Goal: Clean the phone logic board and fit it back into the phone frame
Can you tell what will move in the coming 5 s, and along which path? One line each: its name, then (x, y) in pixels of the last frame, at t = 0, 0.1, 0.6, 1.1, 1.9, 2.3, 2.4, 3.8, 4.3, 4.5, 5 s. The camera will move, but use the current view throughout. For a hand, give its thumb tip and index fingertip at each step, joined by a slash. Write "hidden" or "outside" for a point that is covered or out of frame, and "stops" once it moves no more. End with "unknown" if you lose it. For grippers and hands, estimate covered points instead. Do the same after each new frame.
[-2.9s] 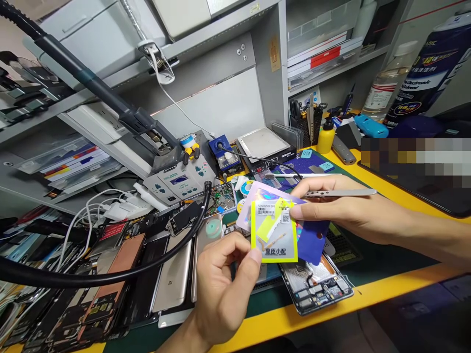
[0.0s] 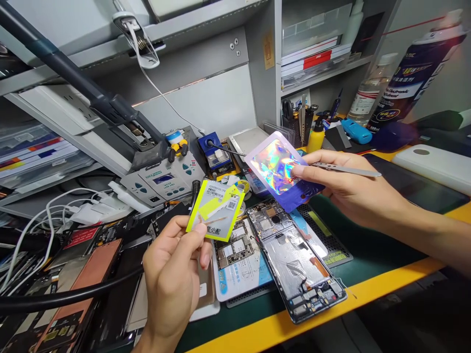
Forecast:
yellow-edged parts packet: (216, 210) (216, 209) (212, 207) (217, 206) (205, 203) (208, 204) (209, 204) (247, 218) (259, 226) (259, 230) (258, 232)
purple holographic pouch: (283, 172) (284, 171) (282, 172) (281, 175) (281, 176) (280, 176) (280, 175) (278, 195) (288, 227) (287, 230) (285, 234)
metal tweezers: (340, 170) (341, 169) (339, 169) (340, 171) (341, 171) (338, 172) (339, 172) (334, 183) (331, 197) (330, 200) (329, 203)
left hand: (208, 220)/(204, 233) (207, 221)/(203, 234) (208, 220)/(200, 233) (207, 219)/(203, 233) (201, 218)/(199, 231) (205, 221)/(199, 232) (204, 221)/(199, 232) (239, 227)/(235, 246) (257, 240)/(244, 259) (253, 241)/(241, 260) (252, 241)/(237, 261)
right hand: (286, 175)/(292, 171) (287, 173)/(292, 171) (288, 173)/(291, 170) (287, 173)/(291, 174) (289, 176)/(290, 174) (286, 175)/(289, 175) (285, 175)/(289, 175) (283, 192)/(285, 194) (281, 220)/(285, 216) (280, 224)/(282, 219) (279, 228)/(280, 220)

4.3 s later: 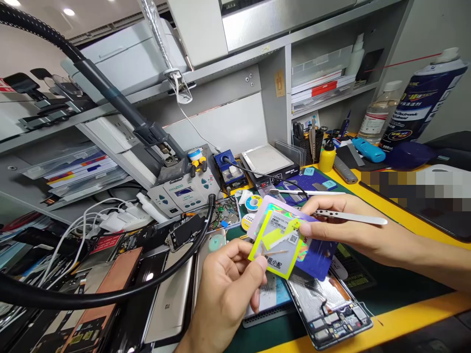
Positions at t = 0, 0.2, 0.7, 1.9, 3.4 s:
purple holographic pouch: (305, 243) (304, 246) (302, 250) (302, 255) (311, 252)
metal tweezers: (346, 216) (345, 219) (344, 221) (344, 225) (346, 226)
left hand: (276, 254)/(262, 273) (272, 254)/(258, 274) (271, 254)/(256, 275) (264, 259)/(252, 273) (276, 246)/(272, 271)
right hand: (298, 236)/(301, 232) (296, 240)/(298, 235) (296, 244)/(296, 236) (295, 242)/(297, 241) (301, 233)/(300, 239)

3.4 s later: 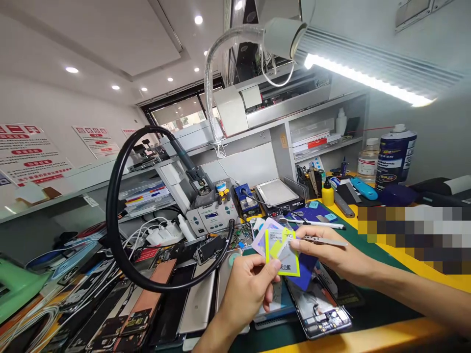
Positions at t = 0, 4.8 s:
metal tweezers: (321, 241) (315, 233)
right hand: (290, 242)/(296, 253) (289, 233)/(285, 235)

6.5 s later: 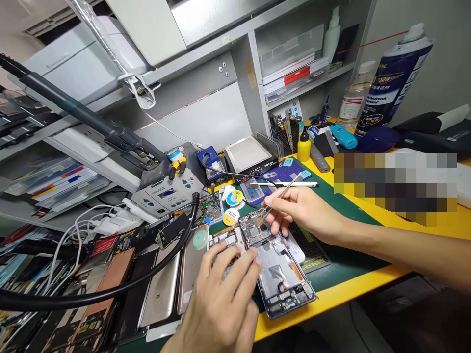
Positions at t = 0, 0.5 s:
metal tweezers: (280, 196) (273, 211)
left hand: (245, 288)/(258, 268) (264, 285)/(269, 281)
right hand: (253, 201)/(266, 212) (252, 229)/(259, 226)

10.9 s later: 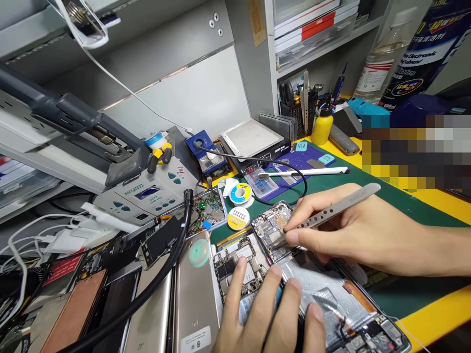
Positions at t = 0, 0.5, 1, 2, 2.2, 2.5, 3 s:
metal tweezers: (327, 213) (324, 192) (327, 192) (297, 169) (285, 194) (282, 201) (282, 197)
phone logic board: (238, 267) (238, 267) (228, 267) (239, 242) (240, 250) (243, 245) (236, 253)
left hand: (295, 308)/(307, 311) (230, 296)/(239, 260) (222, 284)/(226, 249) (254, 252)/(256, 216) (250, 262)/(258, 231) (255, 256)/(264, 212) (245, 261)/(214, 206)
right hand: (285, 245)/(289, 243) (289, 222)/(300, 224) (290, 225)/(301, 221) (284, 195)/(287, 198) (286, 212)/(293, 212) (287, 211)/(291, 216) (285, 214)/(291, 217)

